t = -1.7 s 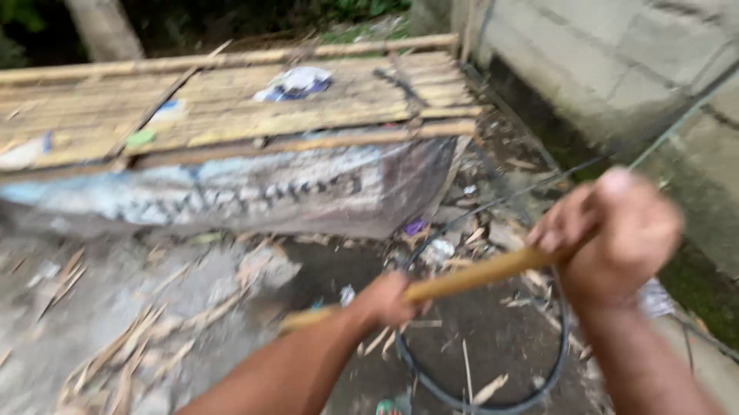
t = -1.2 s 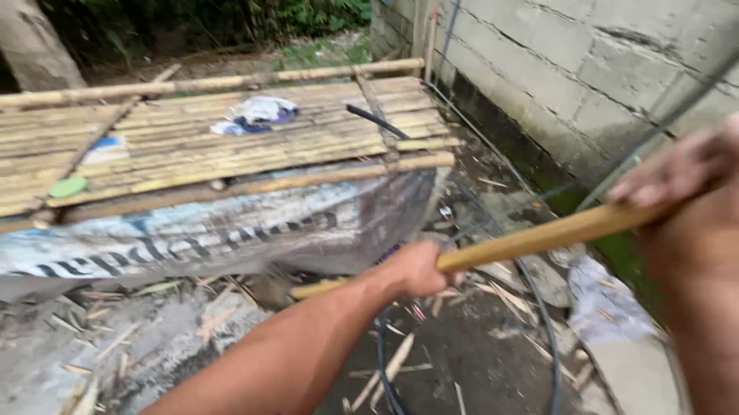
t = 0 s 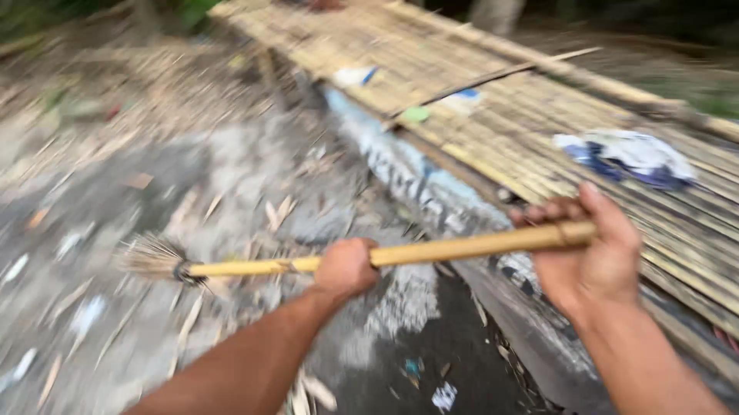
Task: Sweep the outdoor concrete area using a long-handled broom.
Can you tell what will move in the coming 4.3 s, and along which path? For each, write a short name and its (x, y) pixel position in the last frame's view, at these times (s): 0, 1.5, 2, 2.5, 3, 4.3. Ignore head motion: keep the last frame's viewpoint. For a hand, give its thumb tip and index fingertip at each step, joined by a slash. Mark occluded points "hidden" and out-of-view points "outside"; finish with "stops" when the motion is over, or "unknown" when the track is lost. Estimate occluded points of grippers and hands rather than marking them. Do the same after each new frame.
long bamboo-handled broom: (379, 257) (342, 291) (348, 191) (396, 221) (346, 242) (1, 378)
left hand: (370, 273)/(377, 263) (357, 292)/(346, 290) (353, 198)/(348, 193) (395, 230)/(388, 228) (344, 258)/(337, 253) outside
right hand: (582, 185)/(579, 217) (478, 71)/(508, 120) unknown

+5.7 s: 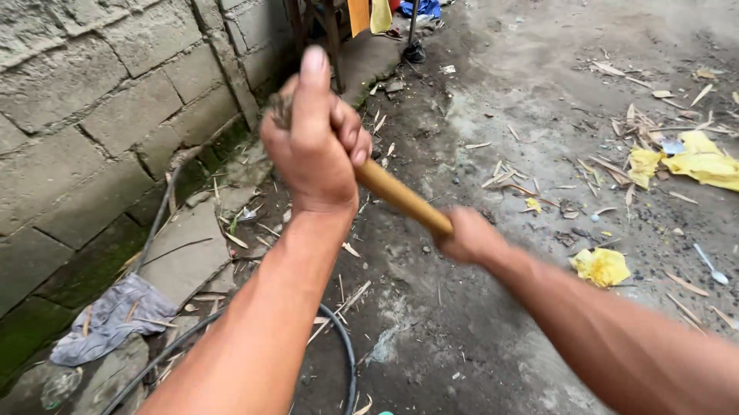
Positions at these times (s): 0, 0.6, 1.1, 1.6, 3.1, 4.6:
long bamboo-handled broom: (439, 224) (457, 203) (425, 245) (366, 188) (447, 173) (446, 144)
small crumpled yellow wrapper: (600, 266) (650, 278) (713, 294) hidden hidden hidden
left hand: (311, 67)/(326, 125) (296, 22)/(316, 91) (198, 73)/(217, 119) outside/(211, 75) outside/(316, 49) outside/(297, 6)
right hand: (441, 239)/(434, 232) (448, 220)/(445, 210) (426, 262)/(418, 249) (366, 206)/(355, 198) (435, 194)/(434, 187) (436, 179)/(431, 169)

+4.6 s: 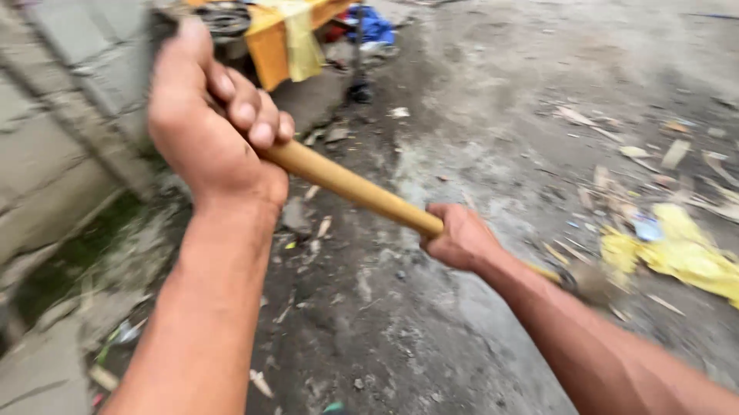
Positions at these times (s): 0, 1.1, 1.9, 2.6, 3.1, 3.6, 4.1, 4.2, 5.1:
long bamboo-handled broom: (430, 226) (429, 188) (503, 168) (491, 176) (505, 199) (477, 135) (581, 238) (578, 221) (599, 189)
large yellow plastic bag: (684, 254) (684, 254) (684, 254) (722, 191) (695, 217) (680, 230) outside outside hidden
left hand: (180, 31)/(211, 95) (317, 18)/(326, 76) outside/(359, 9) outside/(338, 24) (416, 61)/(416, 94) outside (499, 92)/(499, 120) (471, 65)/(468, 92) (501, 35)/(500, 62)
right hand: (429, 245)/(426, 230) (432, 213)/(428, 209) (485, 193)/(482, 183) (482, 207)/(476, 200) (495, 229)/(486, 219) (467, 167)/(461, 159) (563, 273)/(562, 270) (560, 257)/(556, 252) (576, 222)/(567, 216)

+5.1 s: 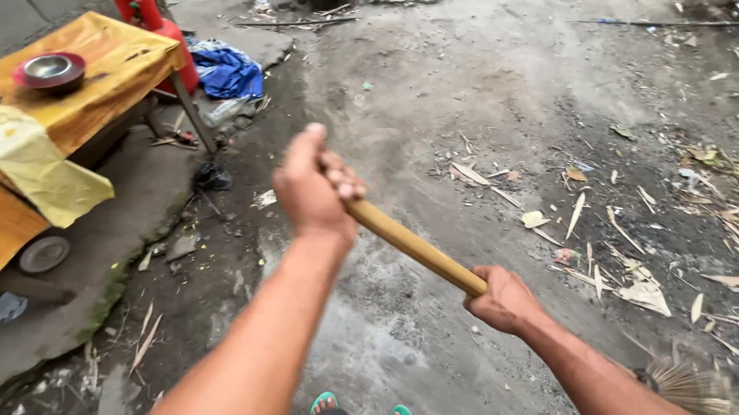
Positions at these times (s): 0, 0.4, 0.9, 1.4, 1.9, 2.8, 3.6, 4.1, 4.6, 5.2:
long bamboo-handled broom: (476, 286) (427, 193) (449, 227) (374, 132) (372, 123) (448, 137) (472, 125) (549, 113) (632, 146) (666, 64)
left hand: (314, 126)/(319, 161) (262, 29)/(276, 84) (310, 103)/(315, 129) (224, 16)/(241, 50) (194, 6)/(211, 38) (354, 19)/(357, 45) outside outside outside outside
right hand: (473, 299)/(466, 289) (425, 213)/(426, 208) (453, 253)/(445, 247) (380, 167)/(375, 163) (380, 157)/(371, 154) (447, 175)/(451, 171) (463, 168)/(466, 164) (537, 161)/(544, 155) (594, 181)/(599, 182) (635, 110)/(641, 103)

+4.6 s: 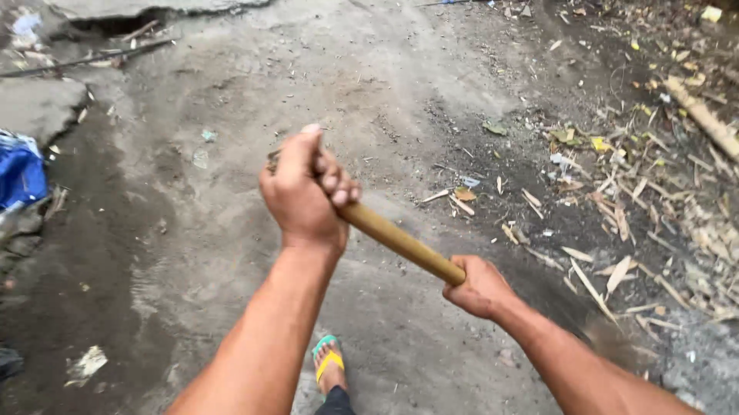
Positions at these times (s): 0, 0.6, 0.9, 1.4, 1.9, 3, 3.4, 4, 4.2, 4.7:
long bamboo-handled broom: (454, 276) (421, 201) (422, 264) (399, 242) (442, 259) (424, 268) (408, 217) (461, 223) (479, 174) (543, 133)
left hand: (315, 128)/(320, 158) (262, 124)/(283, 157) (295, 194)/(306, 223) (242, 191)/(258, 214) (318, 196)/(326, 216) (303, 215)/(311, 229) (308, 161)/(316, 176) (354, 147)/(358, 163) (366, 87)/(371, 106) (468, 20)/(469, 42)
right hand: (449, 288)/(452, 283) (426, 214)/(425, 207) (437, 281)/(440, 274) (412, 262)/(415, 255) (460, 284)/(460, 280) (446, 297)/(445, 293) (426, 245)/(427, 242) (476, 249)/(479, 245) (495, 200)/(497, 195) (541, 173)/(542, 167)

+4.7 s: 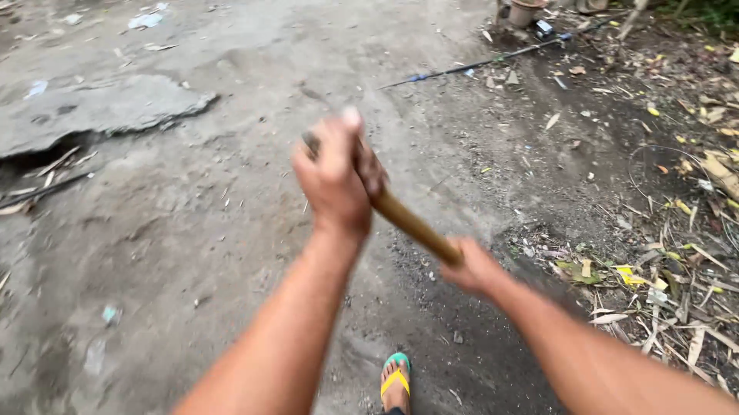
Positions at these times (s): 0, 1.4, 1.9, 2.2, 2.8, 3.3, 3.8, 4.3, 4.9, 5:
long bamboo-handled broom: (450, 256) (393, 275) (422, 272) (470, 312) (448, 242) (456, 246) (502, 259) (529, 230) (539, 276) (515, 257)
left hand: (351, 113)/(354, 146) (235, 175)/(242, 201) (331, 172)/(329, 197) (351, 201)/(353, 221) (381, 146)/(379, 170) (346, 138)/(348, 159) (454, 151)/(446, 175) (475, 104)/(469, 127) (450, 160)/(455, 171) (414, 140)/(417, 147)
right hand: (441, 272)/(442, 265) (405, 298)/(403, 291) (429, 296)/(427, 290) (482, 347)/(474, 336) (448, 271)/(449, 267) (457, 274)/(454, 266) (497, 293)/(498, 288) (522, 262)/(526, 260) (537, 310)/(531, 303) (510, 293)/(506, 276)

